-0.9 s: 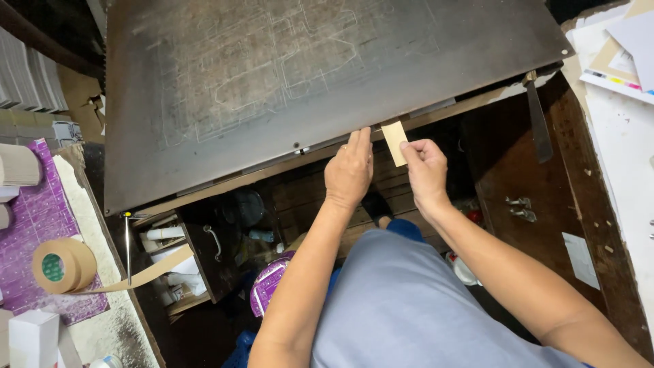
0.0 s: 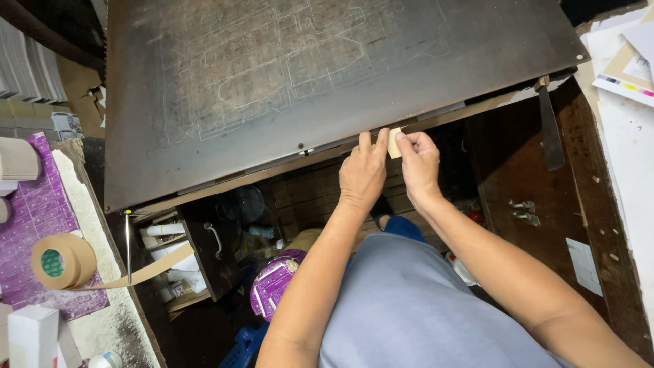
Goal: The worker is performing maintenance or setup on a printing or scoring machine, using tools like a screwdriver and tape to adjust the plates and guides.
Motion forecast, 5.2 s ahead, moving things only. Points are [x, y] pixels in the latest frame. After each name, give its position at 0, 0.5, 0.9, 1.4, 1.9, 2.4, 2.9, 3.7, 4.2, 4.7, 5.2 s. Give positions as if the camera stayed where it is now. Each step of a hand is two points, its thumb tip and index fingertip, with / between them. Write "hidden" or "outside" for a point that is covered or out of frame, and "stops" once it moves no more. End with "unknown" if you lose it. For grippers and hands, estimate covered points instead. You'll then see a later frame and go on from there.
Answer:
short strip of tan paper tape: [394, 143] [392, 132] [395, 136] [398, 134] [394, 131] [392, 136] [388, 137] [381, 131] [381, 131] hidden hidden
small piece of tan paper tape: hidden hidden hidden hidden hidden hidden hidden hidden [342, 216] [235, 241] outside
left hand: [377, 154]/[384, 127] [389, 144]/[382, 129] [388, 139]/[380, 131] [387, 147]/[378, 135] [384, 148]/[374, 137] [384, 148]/[375, 138] [389, 147]/[375, 141] [381, 154]/[369, 132] [332, 170]/[335, 152] [204, 239]/[203, 223] [146, 365]/[145, 351]
right hand: [400, 134]/[399, 142] [395, 134]/[396, 141] [401, 136]/[409, 141] [413, 154]/[420, 135] [396, 150]/[389, 131] [387, 142]/[408, 132] [393, 138]/[407, 130] [401, 150]/[396, 133] [369, 181]/[366, 167] [237, 271]/[207, 278] [171, 366]/outside

